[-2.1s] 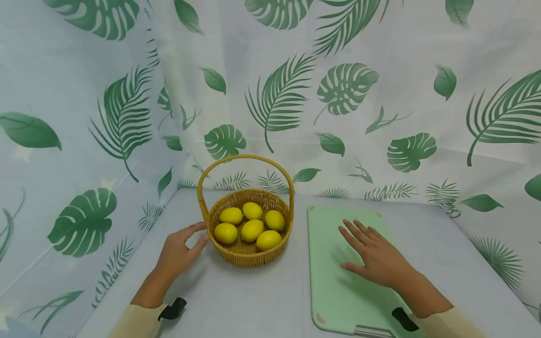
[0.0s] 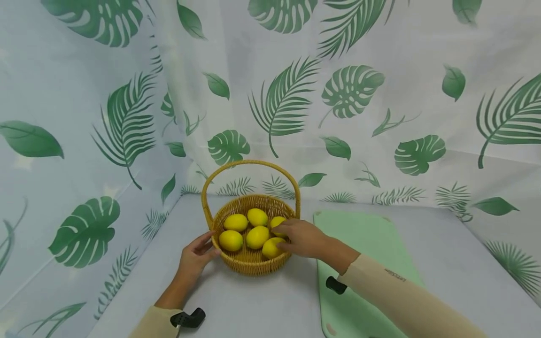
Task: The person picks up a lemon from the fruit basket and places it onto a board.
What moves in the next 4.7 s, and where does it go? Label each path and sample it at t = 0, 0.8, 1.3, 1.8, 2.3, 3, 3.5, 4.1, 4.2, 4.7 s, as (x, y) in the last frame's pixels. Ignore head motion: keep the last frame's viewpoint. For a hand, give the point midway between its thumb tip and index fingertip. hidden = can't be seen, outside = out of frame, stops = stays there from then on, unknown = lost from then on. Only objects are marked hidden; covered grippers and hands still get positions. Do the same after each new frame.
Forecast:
yellow lemon: (273, 247) (272, 247) (271, 248) (270, 245) (274, 240) (285, 240) (299, 238) (316, 237) (318, 237) (329, 231)
right hand: (284, 239) (277, 246) (278, 248) (275, 246) (279, 241) (290, 243) (303, 239) (319, 238) (321, 238) (333, 231)

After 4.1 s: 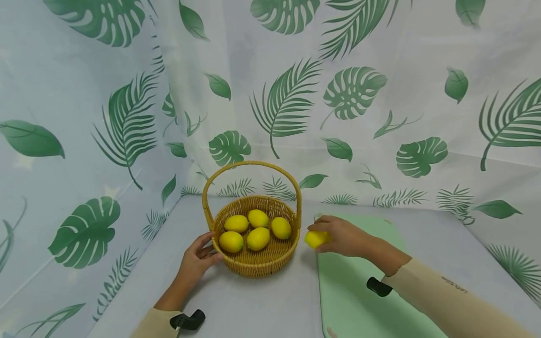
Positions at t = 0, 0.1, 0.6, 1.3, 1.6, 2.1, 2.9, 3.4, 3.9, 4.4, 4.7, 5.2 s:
yellow lemon: (317, 238) (319, 238) (330, 233) (337, 226) (337, 223) (336, 224) (334, 224) (334, 223) (335, 224) stops
right hand: (320, 240) (322, 239) (334, 233) (341, 226) (341, 222) (340, 223) (339, 224) (341, 223) (341, 222) (345, 222) (348, 225) (342, 230)

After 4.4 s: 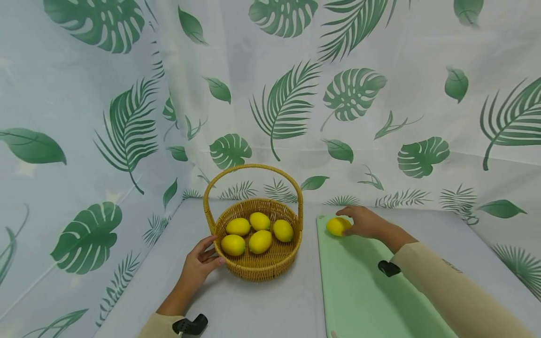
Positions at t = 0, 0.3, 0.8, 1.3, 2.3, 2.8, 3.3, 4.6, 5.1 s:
right hand: (347, 224) (350, 226) (344, 232) (332, 239) (294, 240) (278, 242) (273, 243) (267, 242) (268, 243)

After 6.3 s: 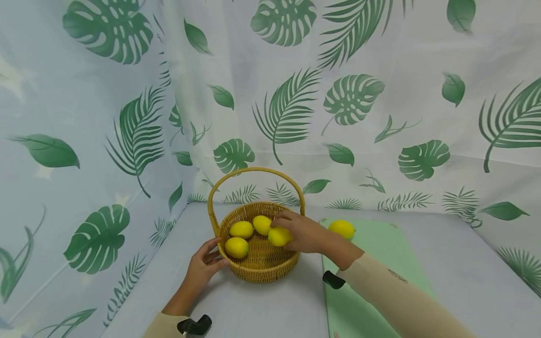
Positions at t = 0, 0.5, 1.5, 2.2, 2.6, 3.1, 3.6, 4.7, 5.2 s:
yellow lemon: (280, 236) (284, 239) (306, 238) (324, 239) (336, 242) (350, 242) (364, 242) (381, 239) (382, 237)
right hand: (286, 237) (290, 239) (310, 239) (329, 241) (340, 242) (354, 244) (369, 243) (387, 239) (387, 238)

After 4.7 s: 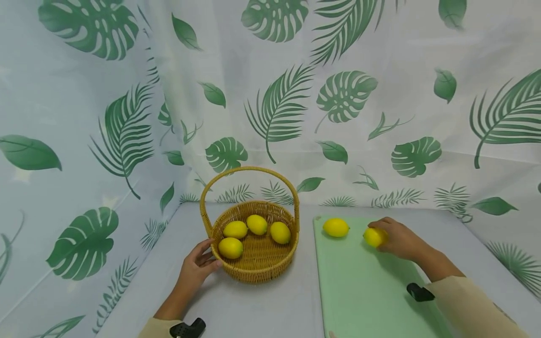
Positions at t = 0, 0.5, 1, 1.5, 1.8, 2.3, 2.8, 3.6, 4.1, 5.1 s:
yellow lemon: (375, 237) (376, 235) (372, 231) stops
right hand: (381, 236) (381, 235) (379, 231) (378, 230) (377, 229) (376, 229) (377, 228) (378, 228) (374, 228) (367, 226)

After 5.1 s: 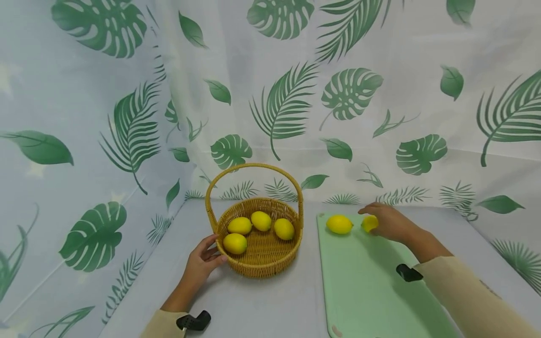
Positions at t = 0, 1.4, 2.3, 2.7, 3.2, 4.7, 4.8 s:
right hand: (371, 223) (311, 231) (288, 238) (276, 241) (264, 244) (243, 247) (243, 247)

